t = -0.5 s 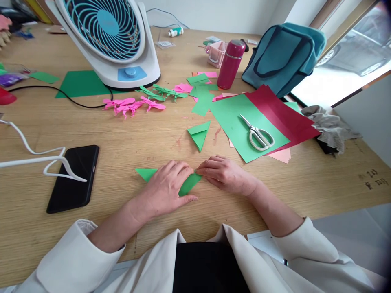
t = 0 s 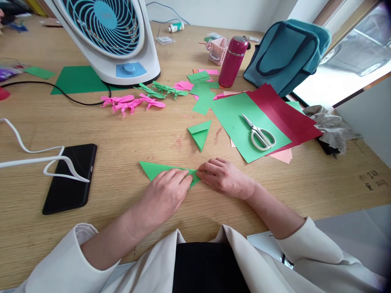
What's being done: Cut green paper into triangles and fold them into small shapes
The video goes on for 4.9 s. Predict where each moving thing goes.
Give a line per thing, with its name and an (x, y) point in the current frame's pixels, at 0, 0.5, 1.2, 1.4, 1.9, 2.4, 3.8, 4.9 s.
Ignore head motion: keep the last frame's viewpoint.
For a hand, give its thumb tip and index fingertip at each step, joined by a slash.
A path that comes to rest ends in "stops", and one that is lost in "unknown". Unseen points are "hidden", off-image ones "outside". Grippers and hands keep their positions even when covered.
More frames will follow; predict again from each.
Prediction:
green paper triangle: (171, 176) (177, 179) (176, 182) stops
left hand: (186, 184)/(192, 181) (177, 187)/(182, 185) (172, 169)/(172, 172) (172, 169)/(171, 172) (173, 169)/(171, 171) (172, 168)/(171, 170) (172, 168)/(170, 171) (172, 169)/(167, 170)
right hand: (203, 179)/(197, 177) (207, 177)/(204, 180) (201, 173)/(204, 176) (202, 172)/(204, 175) (207, 188)/(199, 177) (207, 186)/(201, 175) (211, 185)/(206, 174) (211, 188)/(205, 175)

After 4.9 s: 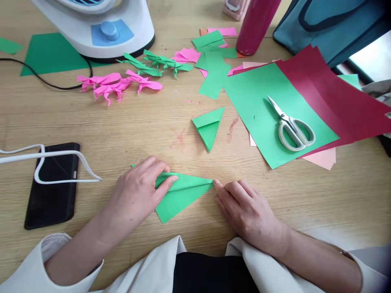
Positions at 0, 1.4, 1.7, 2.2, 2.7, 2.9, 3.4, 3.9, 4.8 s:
green paper triangle: (177, 194) (173, 187) stops
left hand: (171, 176)/(166, 176) (176, 197)/(187, 180) (184, 201)/(193, 183) (187, 203)/(196, 181) (191, 206)/(196, 183) (191, 206)/(195, 183) (195, 209)/(195, 183) (194, 208)/(200, 184) (206, 224)/(199, 185)
right hand: (221, 200)/(214, 183) (223, 199)/(215, 183) (222, 199)/(214, 183) (223, 199)/(214, 183) (223, 200)/(212, 186) (222, 201)/(210, 185) (222, 201)/(207, 185) stops

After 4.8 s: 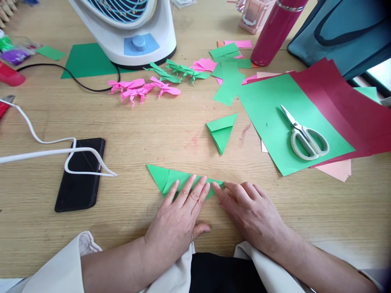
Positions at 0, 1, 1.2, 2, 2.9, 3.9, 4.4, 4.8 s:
green paper triangle: (183, 185) (184, 186) (184, 187) (180, 189) (203, 158) (220, 191) (224, 189) (223, 189)
left hand: (215, 223)/(210, 186) (211, 229)/(200, 185) (201, 232)/(187, 187) (175, 184)/(166, 172) (204, 151)/(198, 144) (222, 180)/(213, 176) (221, 175)/(204, 180) (216, 168)/(206, 176)
right hand: (230, 201)/(215, 185) (226, 202)/(216, 184) (226, 203)/(220, 183) (232, 197)/(226, 182) (222, 173)/(227, 186) (227, 181)/(245, 189) (232, 171)/(245, 185) (229, 173)/(236, 181)

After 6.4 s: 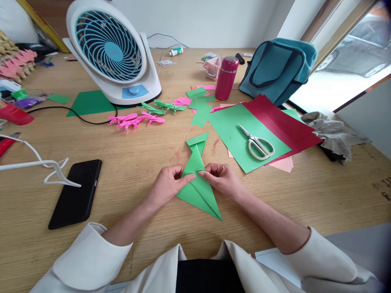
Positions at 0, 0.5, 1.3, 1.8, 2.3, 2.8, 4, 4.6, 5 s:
green paper triangle: (198, 186) (198, 186) (198, 186) (196, 184) (201, 180) (195, 175) (174, 158) (182, 161) (194, 174)
left hand: (198, 177)/(192, 179) (199, 177)/(194, 178) (194, 174)/(186, 182) (192, 172)/(186, 181) (194, 171)/(187, 182) (189, 166)/(185, 177) (164, 150)/(160, 156) (171, 154)/(166, 160) (183, 163)/(182, 170)
right hand: (198, 174)/(208, 180) (198, 175)/(207, 181) (199, 171)/(208, 180) (199, 171)/(210, 179) (194, 181)/(196, 178) (196, 181)/(204, 185) (201, 180)/(207, 184) (207, 168)/(208, 169) (203, 173)/(211, 178)

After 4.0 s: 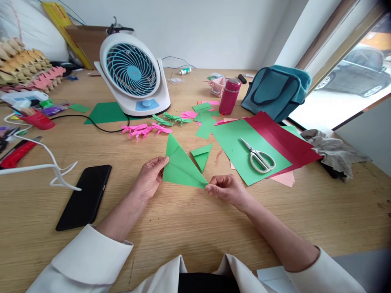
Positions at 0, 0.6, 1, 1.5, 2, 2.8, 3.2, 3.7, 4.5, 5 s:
green paper triangle: (180, 167) (187, 171) (198, 184) (199, 177) (195, 180) (199, 171) (195, 174) (191, 184) (188, 188) (197, 173)
left hand: (172, 159)/(167, 164) (178, 163)/(173, 169) (189, 172)/(187, 178) (194, 181)/(192, 180) (188, 181)/(188, 182) (194, 179)/(192, 179) (200, 185)/(199, 182) (184, 169)/(182, 168) (174, 160)/(172, 163) (194, 177)/(192, 175)
right hand: (204, 189)/(210, 194) (211, 178)/(211, 179) (206, 183)/(214, 188) (206, 188)/(213, 191) (205, 188)/(190, 184) (208, 181)/(210, 172) (198, 193)/(200, 194) (196, 198)/(205, 203) (195, 204)/(205, 205) (194, 197)/(201, 199)

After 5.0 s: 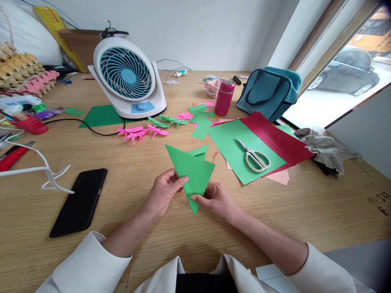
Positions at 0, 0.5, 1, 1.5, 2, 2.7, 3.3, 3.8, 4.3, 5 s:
green paper triangle: (193, 174) (194, 181) (197, 188) (198, 186) (195, 189) (193, 195) (194, 192) (188, 174) (199, 177) (196, 175)
left hand: (191, 178)/(188, 176) (193, 183)/(190, 180) (193, 183)/(190, 191) (194, 187)/(195, 188) (192, 184)/(193, 186) (191, 179)/(195, 184) (197, 188)/(198, 179) (184, 173)/(184, 168) (198, 184)/(194, 185) (196, 182)/(190, 193)
right hand: (190, 198)/(198, 200) (202, 179)/(203, 176) (201, 183)/(204, 185) (202, 183)/(205, 183) (201, 185)/(200, 184) (209, 190)/(196, 193) (210, 187)/(194, 188) (197, 183)/(195, 189) (190, 192)/(201, 200) (189, 195)/(195, 203)

